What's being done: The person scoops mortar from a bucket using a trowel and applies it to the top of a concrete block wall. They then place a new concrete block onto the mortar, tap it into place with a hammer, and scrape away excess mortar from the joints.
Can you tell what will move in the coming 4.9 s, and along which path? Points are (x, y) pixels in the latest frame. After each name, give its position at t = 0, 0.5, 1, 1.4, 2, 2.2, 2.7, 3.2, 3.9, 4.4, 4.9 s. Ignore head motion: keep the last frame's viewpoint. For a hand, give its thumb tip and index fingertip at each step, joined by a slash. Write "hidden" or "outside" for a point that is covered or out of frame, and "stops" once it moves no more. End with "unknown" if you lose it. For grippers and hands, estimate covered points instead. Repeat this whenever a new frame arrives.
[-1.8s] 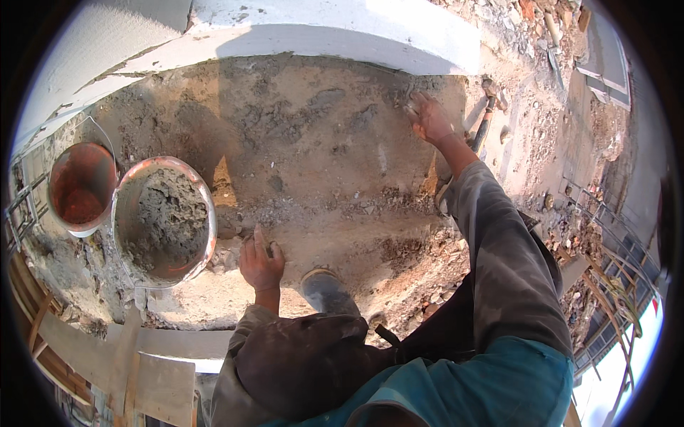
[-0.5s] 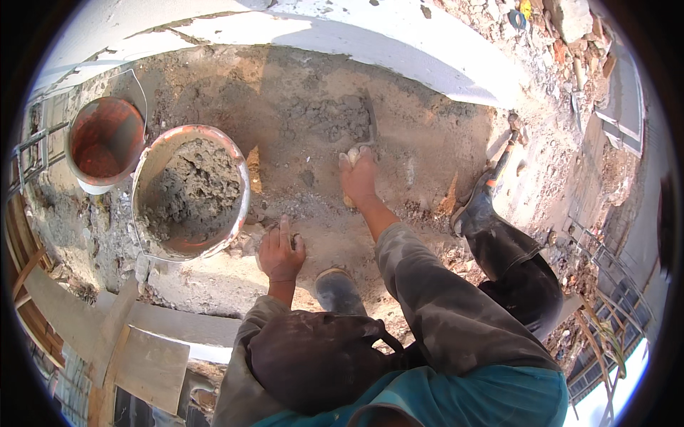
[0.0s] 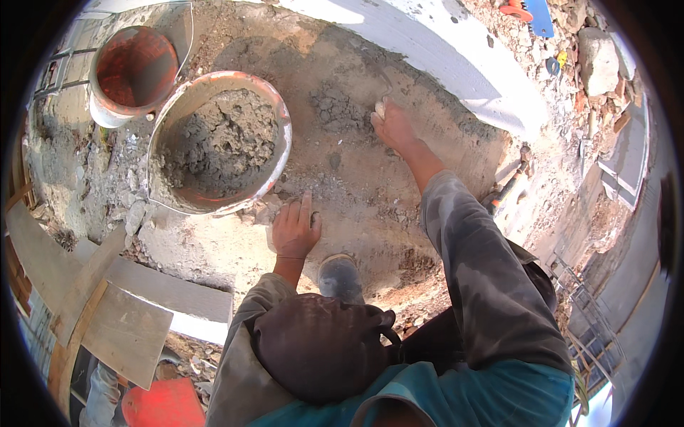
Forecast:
wooden-handled trowel: (382, 94) (359, 170) (338, 49) (309, 80) (334, 56) (291, 14) (248, 61) (268, 26) (282, 18) (306, 3) (304, 26)
bucket of mortar: (219, 143) (219, 143) (219, 143) (216, 149) (177, 284) (193, 284) (186, 288) stops
left hand: (315, 217)/(309, 194) (314, 217)/(308, 202) (229, 217)/(216, 216) (206, 194)/(195, 186) (185, 334)/(178, 318) (206, 324)/(202, 314) (131, 400)/(127, 413) (113, 363)/(97, 353) stops
right hand: (371, 122)/(379, 111) (370, 197)/(376, 183) (337, 98)/(343, 84) (328, 107)/(325, 88) (346, 95)/(347, 69) (313, 46)/(311, 23) (279, 78)/(268, 62) (280, 48)/(265, 29) (291, 48)/(300, 25) (314, 39)/(317, 13) (317, 56)/(322, 34)

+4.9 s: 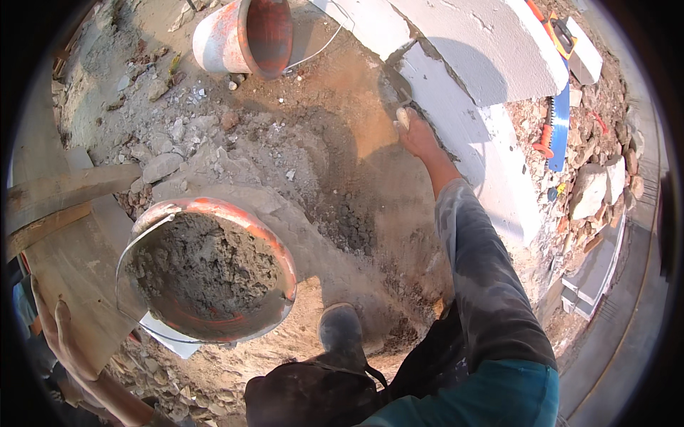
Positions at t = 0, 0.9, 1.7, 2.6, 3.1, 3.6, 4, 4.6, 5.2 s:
wooden-handled trowel: (400, 98) (374, 117) (355, 231) (566, 161) (368, 248) (437, 223) (583, 163) (343, 203) (390, 220)
left hand: (56, 303)/(37, 278) (46, 292)/(35, 273) (39, 270)/(31, 251) (44, 265)/(37, 252) (38, 259)/(35, 247) (40, 251)/(33, 234) (41, 259)/(35, 243) (39, 276)/(33, 258) (43, 258)/(37, 241)
right hand: (397, 127)/(408, 112) (389, 157)/(384, 136) (363, 258)/(362, 243) (542, 197)/(553, 182) (375, 271)/(378, 259) (454, 256)/(449, 229) (564, 193)/(579, 180) (352, 234)/(355, 213) (407, 249)/(406, 229)

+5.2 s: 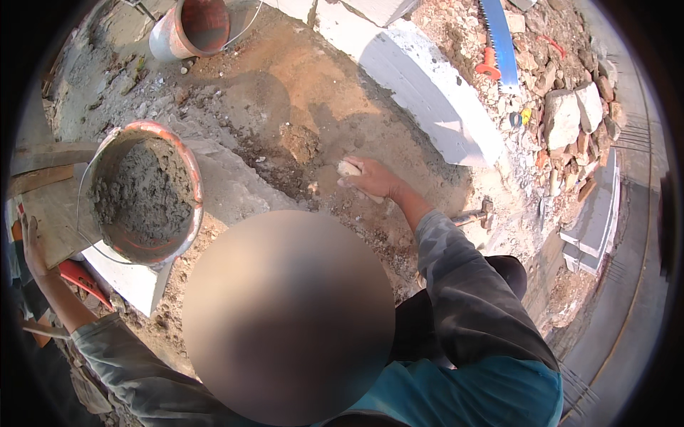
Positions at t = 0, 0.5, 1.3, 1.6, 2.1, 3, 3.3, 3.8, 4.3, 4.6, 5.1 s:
wooden-handled trowel: (324, 155) (478, 61) (289, 141) (320, 193) (352, 151) (499, 88) (491, 137) (513, 225) (527, 259) (540, 254) (573, 272)
left hand: (32, 219)/(29, 210) (27, 218)/(21, 216) (28, 220)/(26, 214) (24, 221)/(23, 213) (29, 219)/(26, 211) (90, 294)/(67, 287) (174, 350)/(132, 325) outside (535, 278)/(521, 277) (542, 279)/(535, 282) (583, 319)/(572, 306)
right hand: (345, 180)/(345, 165) (467, 94)/(480, 80) (316, 145)/(301, 137) (339, 215)/(331, 197) (382, 177)/(369, 158) (488, 125)/(495, 110) (492, 164)/(490, 145) (515, 253)/(503, 251) (533, 295)/(521, 295) (517, 315)/(510, 317) (572, 294)/(564, 292)

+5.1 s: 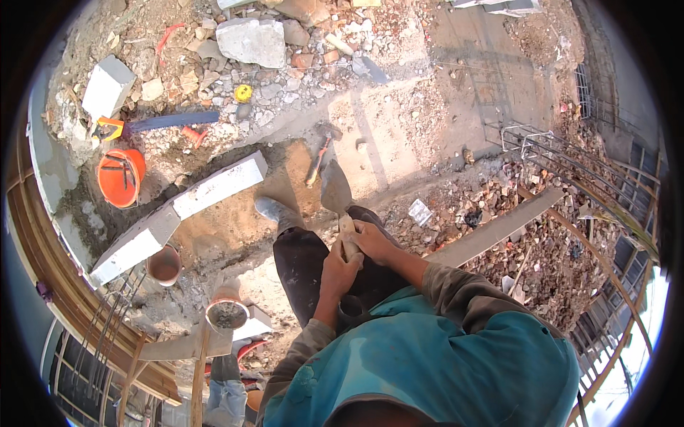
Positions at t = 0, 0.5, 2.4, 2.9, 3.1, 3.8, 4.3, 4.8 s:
wooden-handled trowel: (341, 208) (421, 232) (439, 188) (442, 175) (439, 180) (403, 182) (217, 222) (205, 213)
left hand: (358, 252)/(349, 241) (218, 303)/(220, 300) unknown
right hand: (346, 230)/(341, 230) (421, 247)/(429, 241) (453, 194)/(460, 185) (457, 181)/(464, 169) (451, 188)/(459, 174) (417, 191)/(422, 174) (251, 217)/(248, 192) (224, 207)/(231, 189)

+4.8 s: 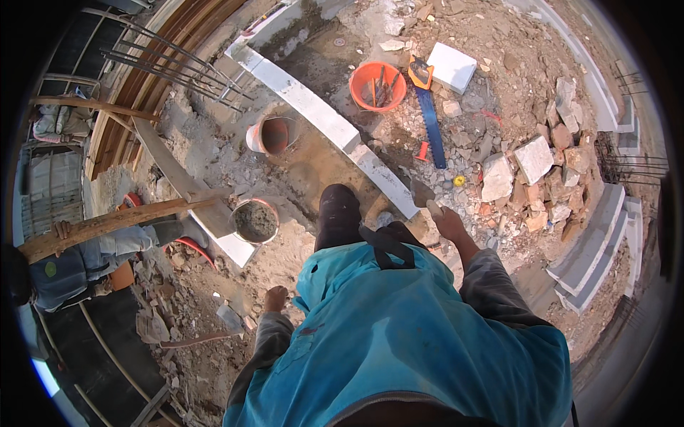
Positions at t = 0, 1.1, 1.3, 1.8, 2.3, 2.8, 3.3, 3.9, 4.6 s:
wooden-handled trowel: (426, 201) (312, 106) stops
bright orange tool bucket: (377, 86) (377, 86) (377, 86) (378, 80) (259, 38) (254, 44) stops
blue hand saw with orange handle: (430, 114) (430, 114) (430, 114) (430, 114) (430, 114) (430, 114) (407, 75) (387, 70) (387, 70)
chisel with orange grip: (423, 151) (423, 151) (423, 151) (423, 151) (423, 151) (423, 151) (423, 151) (423, 151) (386, 106)
left hand: (285, 288)/(288, 290) (285, 110)/(273, 102) (283, 89)/(263, 84) (288, 92)/(266, 87) (297, 87)/(270, 82) (285, 93)/(261, 85) (272, 87)/(250, 85) (268, 89)/(260, 88) (279, 84)/(263, 84)
right hand: (435, 214)/(440, 213) (348, 129)/(359, 126) (392, 126)/(400, 132) (389, 102)/(389, 103) (272, 48)/(273, 49) (350, 68)/(360, 70) (408, 86)/(416, 81) (393, 120)/(397, 120) (388, 116)/(394, 111)

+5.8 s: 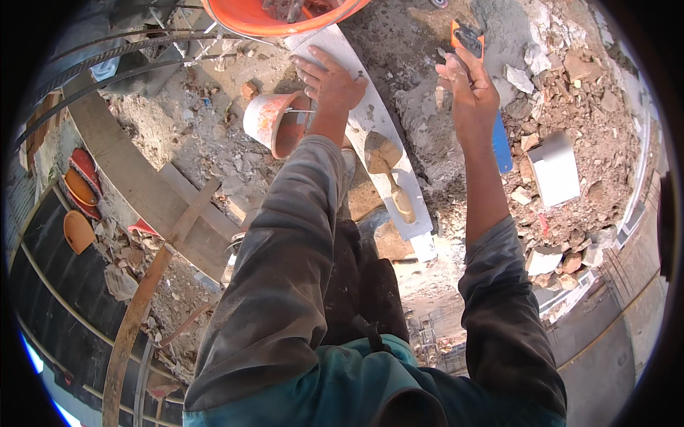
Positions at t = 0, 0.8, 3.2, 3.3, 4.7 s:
left hand: (362, 80)/(303, 51) (300, 223)/(278, 198) (269, 247)/(263, 239) (277, 250)/(272, 242) (307, 236)/(309, 213)
right hand: (453, 66)/(454, 53) (419, 326)/(423, 320) (423, 325)/(425, 320) (429, 325)/(432, 321) (398, 328)/(402, 321)

